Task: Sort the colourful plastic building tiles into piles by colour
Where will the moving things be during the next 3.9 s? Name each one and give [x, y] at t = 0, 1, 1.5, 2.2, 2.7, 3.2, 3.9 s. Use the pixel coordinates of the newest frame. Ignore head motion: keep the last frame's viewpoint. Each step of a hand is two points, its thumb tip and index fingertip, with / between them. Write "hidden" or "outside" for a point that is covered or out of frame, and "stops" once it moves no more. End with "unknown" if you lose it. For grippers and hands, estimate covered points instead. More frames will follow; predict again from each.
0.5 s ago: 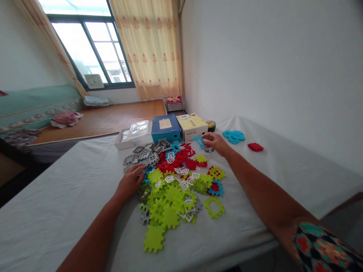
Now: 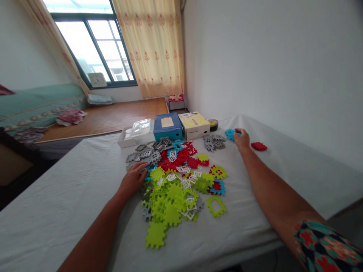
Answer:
blue square frame tile: [178, 144] [179, 145] [198, 132] [236, 135] hidden hidden hidden
right hand: [230, 132]/[230, 129] [184, 153]/[180, 149] [203, 133]/[201, 130] [244, 136]/[239, 133] [221, 135]/[220, 131] [177, 169]/[169, 166] [188, 168]/[188, 162]

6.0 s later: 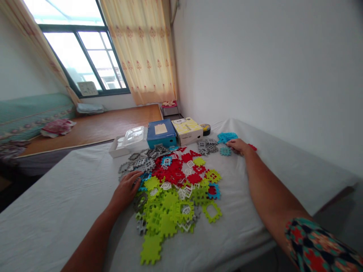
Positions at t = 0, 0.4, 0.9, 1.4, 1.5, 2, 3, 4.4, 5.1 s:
blue lattice tile: [225, 152] [224, 151] [231, 139] hidden hidden hidden hidden hidden hidden
blue open frame tile: [213, 191] [213, 191] [213, 191] [213, 191] [213, 191] [211, 188] [232, 137] hidden hidden
right hand: [226, 143]/[228, 146] [225, 156]/[222, 150] [231, 140]/[234, 137] [199, 157]/[198, 156] [202, 172]/[200, 170] [210, 190]/[203, 182] [238, 137]/[238, 134] [225, 150]/[223, 145] [194, 165]/[190, 165]

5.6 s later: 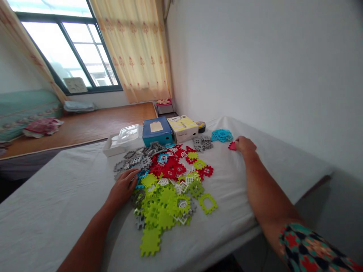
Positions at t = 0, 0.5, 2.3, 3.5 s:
right hand: [234, 141]/[234, 143] [234, 147]/[236, 146] [245, 139]/[243, 137] unknown

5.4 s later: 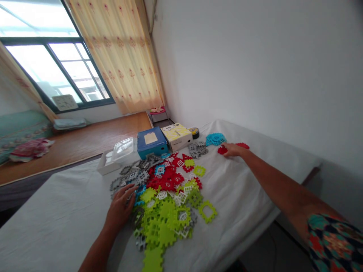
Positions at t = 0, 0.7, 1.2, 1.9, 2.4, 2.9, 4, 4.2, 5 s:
red frame tile: hidden hidden hidden [175, 182] [185, 164] [238, 153] [246, 153] stops
green frame tile: [199, 172] [199, 172] [199, 172] [199, 172] [199, 172] [199, 172] [199, 172] [199, 172] [186, 174]

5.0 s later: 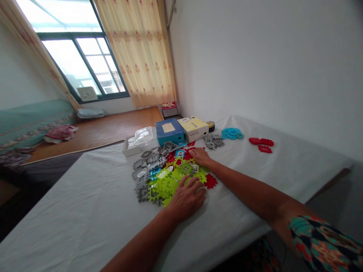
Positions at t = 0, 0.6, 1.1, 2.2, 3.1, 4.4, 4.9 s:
green frame tile: [206, 160] [194, 160] [189, 160] [229, 153] [228, 157] hidden hidden
solid green tile: [207, 153] [207, 153] [207, 153] [207, 153] [196, 159] [227, 155] [224, 159]
left hand: [205, 198]/[206, 194] [172, 169]/[174, 171] [131, 168]/[130, 168] [138, 168]/[141, 167] stops
right hand: [189, 152]/[190, 153] [193, 158]/[191, 158] [191, 160]/[190, 160] [228, 158]/[226, 152] [199, 162]/[194, 154] [228, 160]/[227, 152] [217, 152]/[216, 149]

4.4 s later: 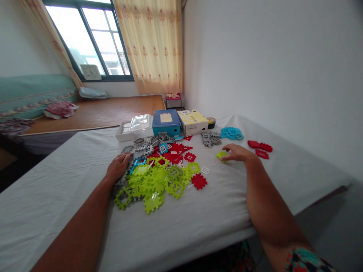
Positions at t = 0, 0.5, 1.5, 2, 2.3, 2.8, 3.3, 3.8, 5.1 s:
red lattice tile: [189, 157] [189, 157] [208, 141] [239, 138] hidden hidden hidden hidden hidden
left hand: [129, 155]/[133, 155] [130, 156]/[134, 156] [130, 156]/[133, 155] [130, 155]/[133, 155] [130, 155]/[133, 155] [130, 156]/[135, 156] [122, 150]/[131, 151] [127, 158]/[129, 153] [126, 159]/[128, 155]
right hand: [221, 160]/[222, 151] [211, 150]/[212, 147] [209, 140]/[209, 139] [245, 138]/[246, 137] unknown

